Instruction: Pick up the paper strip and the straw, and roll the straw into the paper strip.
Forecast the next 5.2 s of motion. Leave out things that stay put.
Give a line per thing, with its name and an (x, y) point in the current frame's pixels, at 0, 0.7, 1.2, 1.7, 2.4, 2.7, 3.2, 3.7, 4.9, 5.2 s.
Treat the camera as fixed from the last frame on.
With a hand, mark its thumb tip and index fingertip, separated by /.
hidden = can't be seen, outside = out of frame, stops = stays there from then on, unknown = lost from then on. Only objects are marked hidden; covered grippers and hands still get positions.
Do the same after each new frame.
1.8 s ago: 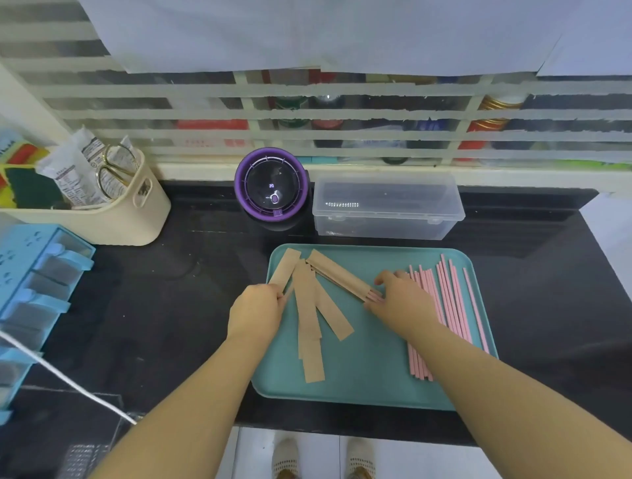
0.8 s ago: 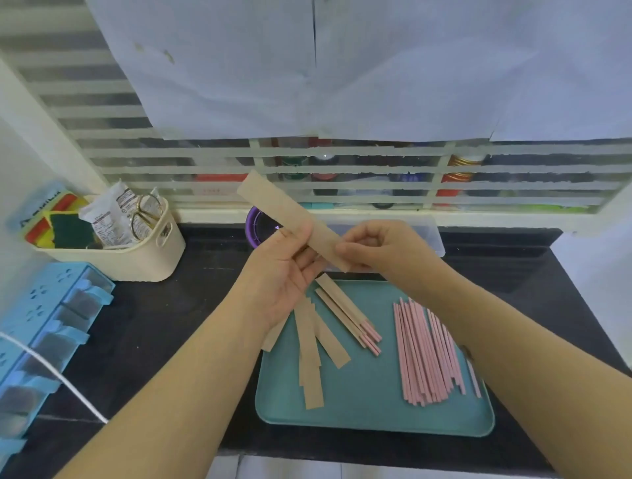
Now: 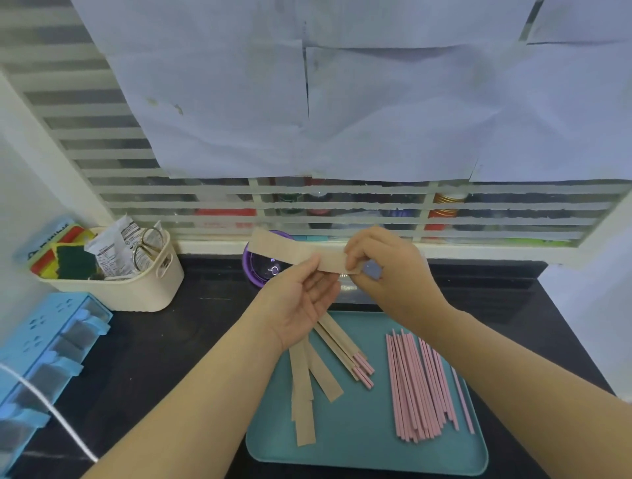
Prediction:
brown paper sleeve: (302, 254) (307, 269) (349, 290) (346, 321) (346, 310) (357, 294) (360, 286) (343, 309) (362, 332) (363, 347)
pink straw: hidden hidden hidden (423, 366) (441, 248) (440, 225) (441, 232) (436, 230) (431, 221) (424, 234)
left hand: (320, 253)/(334, 253) (273, 262)/(250, 209) (360, 297)/(353, 279) (355, 327)/(347, 306) (355, 318)/(345, 298) (368, 297)/(357, 291) (380, 290)/(365, 285) (378, 273)/(370, 286) (386, 299)/(394, 296) (389, 312)/(398, 309)
right hand: (349, 266)/(348, 265) (339, 270)/(340, 266) (368, 288)/(365, 286) (419, 374)/(420, 373) (426, 256)/(418, 245) (432, 221)/(414, 225) (419, 230)/(413, 233) (419, 226)/(408, 233) (415, 213)/(413, 228) (411, 228)/(403, 238)

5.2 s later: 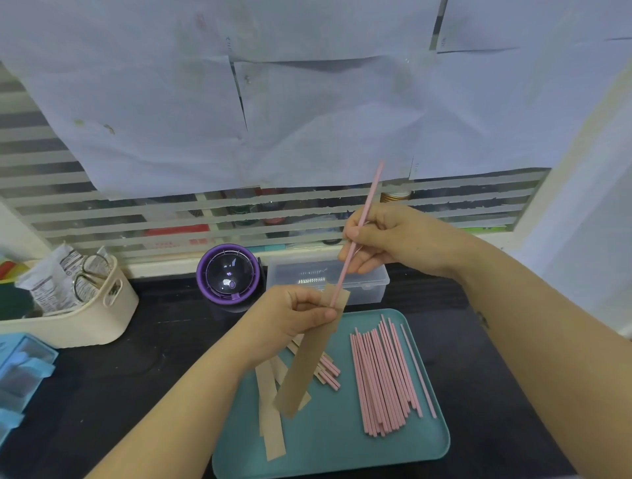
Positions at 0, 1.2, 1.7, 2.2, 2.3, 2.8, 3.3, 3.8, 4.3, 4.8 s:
brown paper sleeve: (312, 351) (318, 327) (316, 309) (305, 310) (300, 320) (278, 344) (275, 340) (273, 325) (286, 321) (292, 325)
pink straw: (357, 234) (331, 261) (313, 259) (323, 257) (316, 272) (289, 294) (289, 290) (290, 263) (310, 250) (319, 253)
pink straw: hidden hidden hidden hidden hidden hidden (370, 349) (372, 191) (353, 191) (333, 223)
left hand: (334, 313)/(343, 309) (336, 292)/(341, 291) (323, 274)/(332, 272) (325, 291)/(325, 278) (316, 304)/(318, 294) (289, 330)/(293, 320) (291, 323)/(293, 314) (291, 292)/(296, 287) (307, 287)/(314, 283) (314, 293)/(323, 288)
right hand: (345, 230)/(340, 240) (326, 235)/(331, 196) (310, 259)/(297, 224) (324, 250)/(318, 221) (337, 260)/(334, 235) (368, 370)/(373, 367) (365, 349)/(363, 342) (364, 196)/(347, 195) (343, 192)/(334, 196) (324, 220)/(335, 181)

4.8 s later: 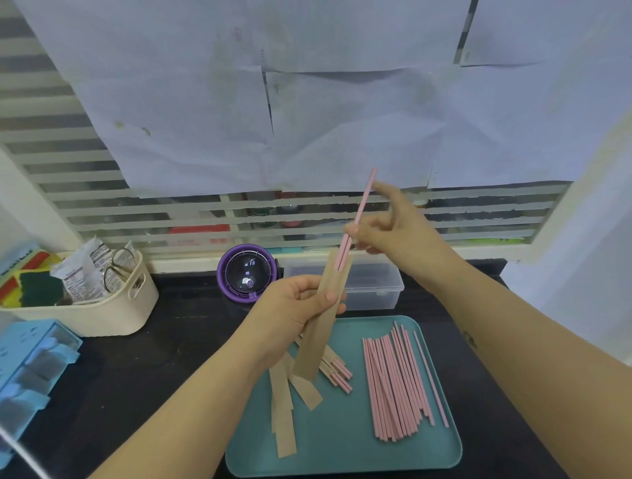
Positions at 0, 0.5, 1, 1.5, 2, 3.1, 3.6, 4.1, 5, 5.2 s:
brown paper sleeve: (322, 316) (321, 307) (314, 301) (315, 329) (309, 334) (319, 339) stops
pink straw: (355, 225) (335, 247) hidden hidden hidden hidden hidden hidden hidden hidden
brown paper sleeve: (249, 376) (249, 376) (249, 376) (261, 339) (251, 357) (309, 304) (333, 243) (334, 272) (296, 322) (286, 345)
left hand: (335, 292)/(343, 288) (328, 287)/(337, 280) (313, 308)/(320, 308) (272, 366)/(275, 359) (278, 373)/(265, 371) (316, 317)/(318, 319) (323, 268)/(320, 250) (332, 267)/(345, 273) (302, 279)/(319, 278) (298, 304)/(306, 303)
right hand: (348, 223)/(358, 186) (339, 239)/(330, 209) (330, 291)/(335, 292) (349, 353)/(349, 363) (339, 361)/(342, 363) (305, 295)/(312, 306) (331, 239)/(339, 242) (334, 225)/(340, 206) (360, 317)/(360, 326) (380, 361)/(383, 362)

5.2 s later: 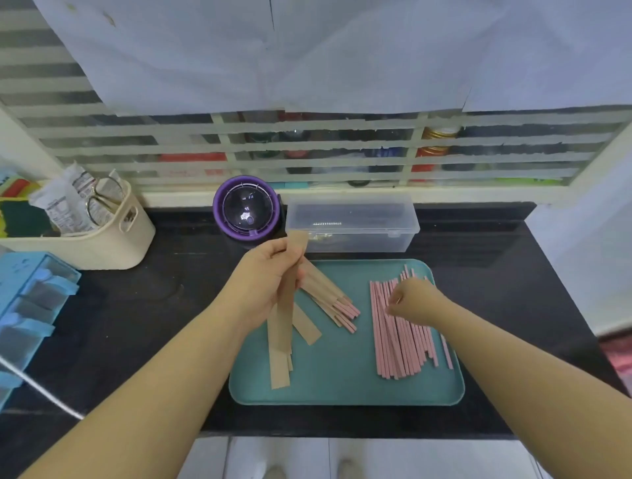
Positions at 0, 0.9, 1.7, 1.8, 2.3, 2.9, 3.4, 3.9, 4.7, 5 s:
brown paper sleeve: (287, 290) (288, 299) (306, 278) (306, 276) (305, 274) (313, 281) (311, 297) (311, 297) (300, 282) (297, 296)
pink straw: hidden (394, 336) (400, 175) (404, 173) (409, 166) (390, 168) (386, 177) (365, 200) (305, 222) (300, 242)
left hand: (302, 246)/(311, 245) (303, 262)/(306, 252) (336, 236)/(342, 242) (335, 233)/(343, 237) (331, 227)/(338, 231) (343, 243)/(348, 237) (355, 251)/(365, 239) (353, 251)/(357, 235) (311, 239)/(317, 231) (305, 260)/(311, 252)
right hand: (387, 307)/(389, 308) (392, 320)/(387, 316) (368, 184)/(351, 193) (364, 189)/(358, 193) (360, 181)/(359, 184) (355, 198)/(345, 196) (355, 212)/(351, 215) (381, 149)/(389, 122) (369, 250)/(361, 248) (379, 319)/(386, 324)

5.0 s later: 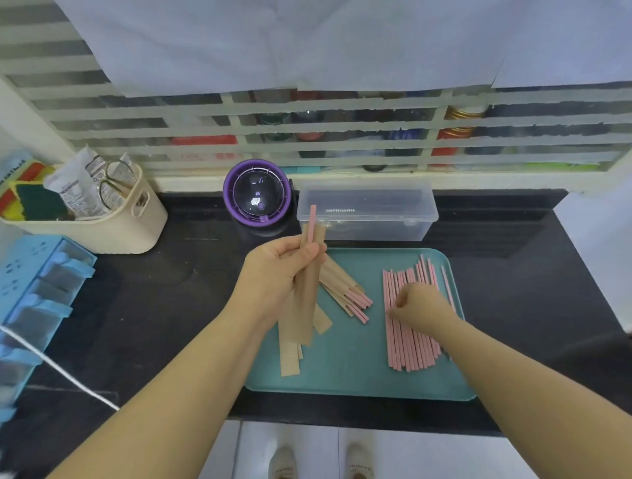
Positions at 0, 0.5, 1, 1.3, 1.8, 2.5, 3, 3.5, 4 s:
brown paper sleeve: (307, 283) (299, 284) (315, 276) (324, 264) (329, 256) (323, 268) (317, 260) (319, 224) (321, 241)
pink straw: (311, 227) (304, 229) (327, 211) (343, 190) (353, 178) (351, 182) (334, 179) (355, 179) (353, 222)
pink straw: hidden (393, 325) (444, 177) (472, 88) (442, 95) (375, 131) (340, 178) (361, 182) (357, 225)
left hand: (316, 246)/(322, 238) (309, 247)/(317, 240) (332, 230)/(340, 227) (344, 223)/(356, 206) (350, 218)/(359, 196) (342, 226)/(354, 205) (328, 217)/(343, 198) (336, 239)/(338, 233) (326, 256)/(330, 247)
right hand: (392, 309)/(399, 314) (384, 311)/(399, 310) (419, 161)/(400, 159) (438, 114)/(404, 90) (417, 101)/(393, 115) (377, 100)/(390, 24) (337, 179)/(328, 141) (359, 150)/(359, 157) (359, 213)/(363, 215)

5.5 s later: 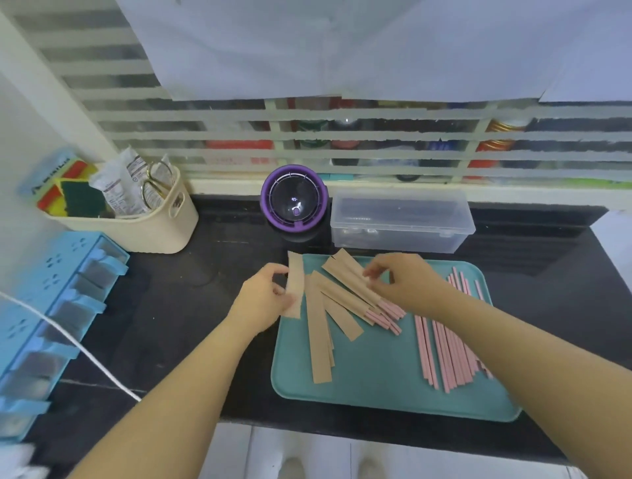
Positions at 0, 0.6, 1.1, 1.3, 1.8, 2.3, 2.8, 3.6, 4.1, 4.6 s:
brown paper sleeve: (293, 285) (408, 209) (436, 216) (404, 204) (339, 241) (357, 200) (341, 221) (333, 227) (333, 219) (347, 228)
left hand: (291, 293)/(289, 270) (391, 200)/(404, 189) (385, 148)/(399, 150) (373, 142)/(394, 136) (403, 161)/(452, 166) (398, 188)/(403, 179) (401, 192)/(403, 201) (396, 210)/(396, 224) (400, 208)/(389, 215) (396, 202)/(402, 215)
right hand: (365, 280)/(359, 271) (430, 191)/(417, 183) (407, 204)/(417, 227) (406, 155)/(396, 197) (388, 185)/(380, 192) (418, 178)/(402, 179) (405, 194)/(403, 189) (407, 210)/(395, 212) (407, 208)/(403, 211) (417, 213)/(404, 213)

